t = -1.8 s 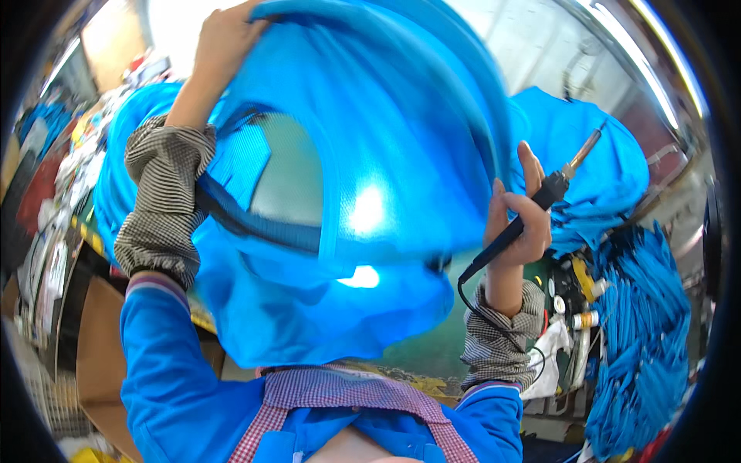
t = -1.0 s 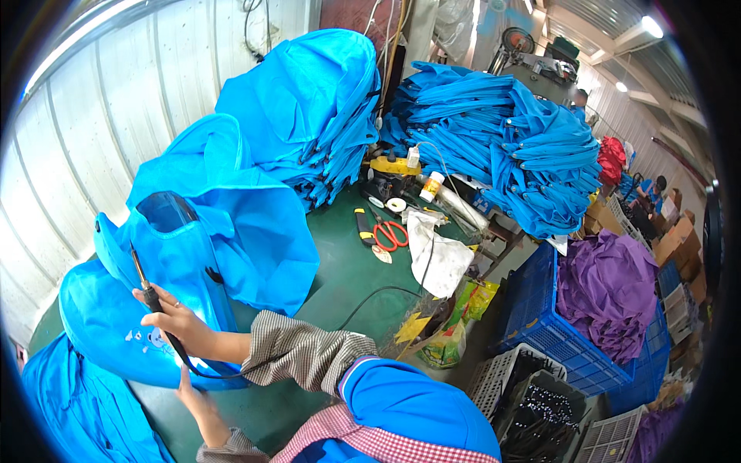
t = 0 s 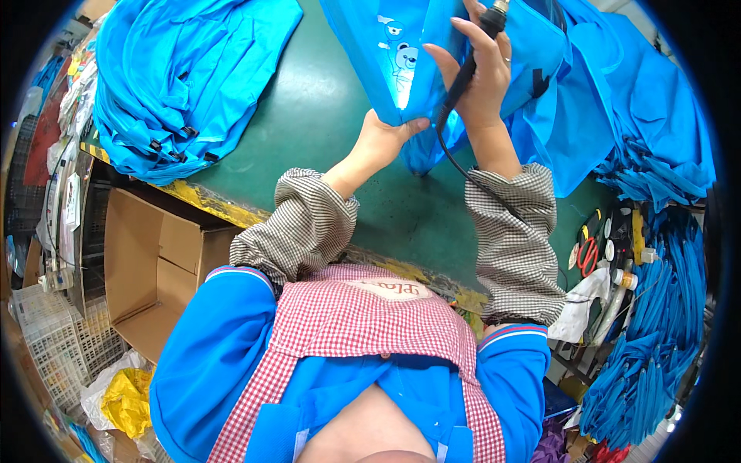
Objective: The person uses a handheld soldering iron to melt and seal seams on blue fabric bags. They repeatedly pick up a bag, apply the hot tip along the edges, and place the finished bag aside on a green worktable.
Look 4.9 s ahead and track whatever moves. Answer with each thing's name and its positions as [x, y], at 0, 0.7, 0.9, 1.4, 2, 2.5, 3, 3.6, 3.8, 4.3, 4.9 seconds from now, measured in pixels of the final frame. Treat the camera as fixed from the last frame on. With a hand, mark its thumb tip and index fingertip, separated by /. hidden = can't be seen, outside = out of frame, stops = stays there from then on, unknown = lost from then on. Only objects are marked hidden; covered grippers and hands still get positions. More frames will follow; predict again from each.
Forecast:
black soldering iron: [483, 41] [494, 45] [501, 171] [449, 185] [535, 110] [461, 183] [533, 218] [592, 270] [585, 251] [550, 186] [541, 184]
blue fabric bag with bear print: [446, 69] [454, 74] [464, 74] [485, 85] [467, 76] [504, 82] [537, 78] [562, 33] [535, 17] [507, 9] [507, 9]
blue fabric bag with bear print: [197, 75] [197, 75] [197, 75] [197, 75] [197, 75] [197, 75] [197, 75] [197, 75] [197, 75] [192, 51] [194, 46]
left hand: [426, 119]/[422, 103] [430, 123]/[423, 110] [432, 124]/[426, 112] [437, 120]/[430, 117] [389, 99]/[375, 75] [446, 95]/[445, 65] [475, 121]/[473, 87] [568, 41]/[546, 29] [565, 73]/[549, 61] [165, 104]/[150, 101] [183, 60]/[170, 78]
right hand: [424, 40]/[453, 18] [448, 49]/[476, 28] [484, 187]/[500, 152] [444, 185]/[443, 180] [494, 92]/[518, 86] [462, 191]/[457, 180] [544, 254]/[537, 224] [599, 298]/[591, 275] [593, 276]/[585, 254] [571, 210]/[558, 190] [561, 205]/[547, 181]

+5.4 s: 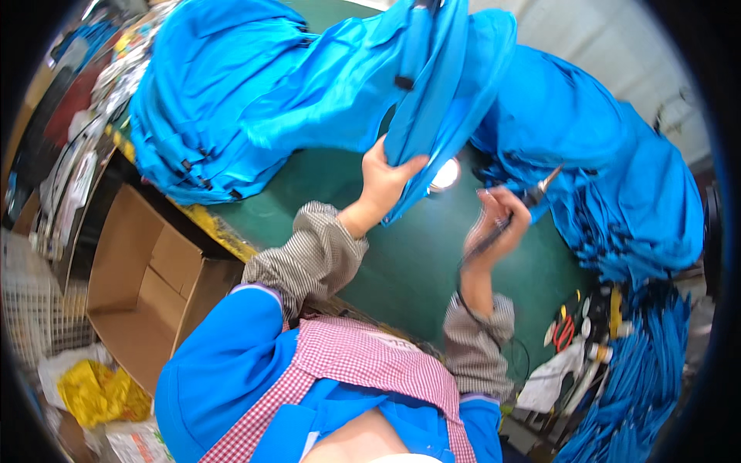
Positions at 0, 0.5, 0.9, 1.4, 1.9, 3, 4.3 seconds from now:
black soldering iron: [523, 205] [527, 177] [522, 168] [497, 252] [452, 253] [473, 228] [450, 251]
blue fabric bag with bear print: [411, 93] [448, 144] [449, 159] [439, 165] [442, 169] [451, 176] [451, 174]
left hand: [424, 157]/[411, 134] [439, 197]/[435, 176] [440, 204]/[441, 190] [445, 207]/[441, 186] [446, 209]/[442, 186] [448, 200]/[447, 181] [450, 201]/[453, 178]
right hand: [485, 197]/[502, 194] [488, 161]/[510, 168] [482, 158]/[505, 160] [482, 258]/[493, 244] [449, 257]/[449, 252] [448, 208]/[473, 208] [452, 260]/[448, 253]

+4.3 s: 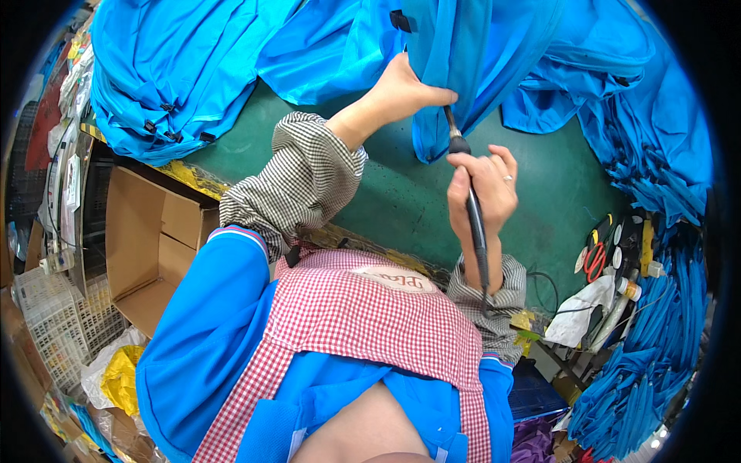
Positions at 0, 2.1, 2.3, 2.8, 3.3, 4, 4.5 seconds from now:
black soldering iron: [462, 160] [530, 18] [561, 59] [450, 182] [477, 184] [535, 182] [458, 184]
blue fabric bag with bear print: [446, 52] [502, 63] [475, 60] [492, 79] [502, 80] [519, 68] [532, 77]
left hand: [458, 97]/[458, 71] [446, 108]/[440, 85] [426, 99]/[418, 78] [441, 101]/[437, 89] [439, 96]/[425, 70] [452, 77]/[432, 58] [468, 73]/[447, 45]
right hand: [466, 172]/[460, 163] [472, 12]/outside [473, 59]/[510, 33] [444, 191]/[442, 180] [458, 184]/[473, 168] [509, 197]/[528, 168] [454, 191]/[450, 179]

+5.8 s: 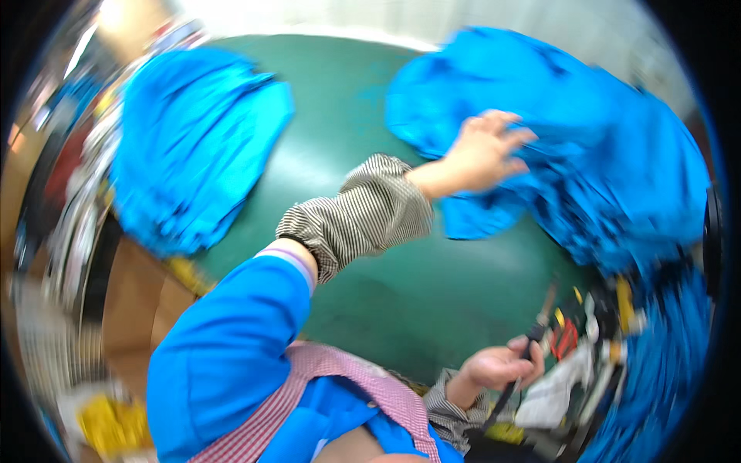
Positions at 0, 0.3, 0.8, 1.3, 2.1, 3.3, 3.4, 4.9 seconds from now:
black soldering iron: [531, 341] [501, 308] [464, 282] [433, 224] [440, 163] [384, 294] [384, 293] [434, 241]
blue fabric bag with bear print: [492, 116] [452, 105] stops
blue fabric bag: [208, 139] [208, 139] [209, 134] [284, 109] [363, 164] [367, 180] [367, 180] [390, 176]
left hand: [508, 160]/[513, 129] [178, 175]/[156, 167] [164, 150]/[149, 158] [295, 144]/[276, 126] [374, 224]/[371, 198] [386, 230]/[372, 194] [386, 230]/[373, 194] [393, 223]/[384, 184]
right hand: [529, 365]/[532, 344] [508, 324]/[507, 303] [473, 302]/[472, 279] [413, 247]/[428, 225] [398, 166]/[413, 158] [383, 299]/[380, 293] [382, 297]/[379, 291] [385, 237]/[432, 220]

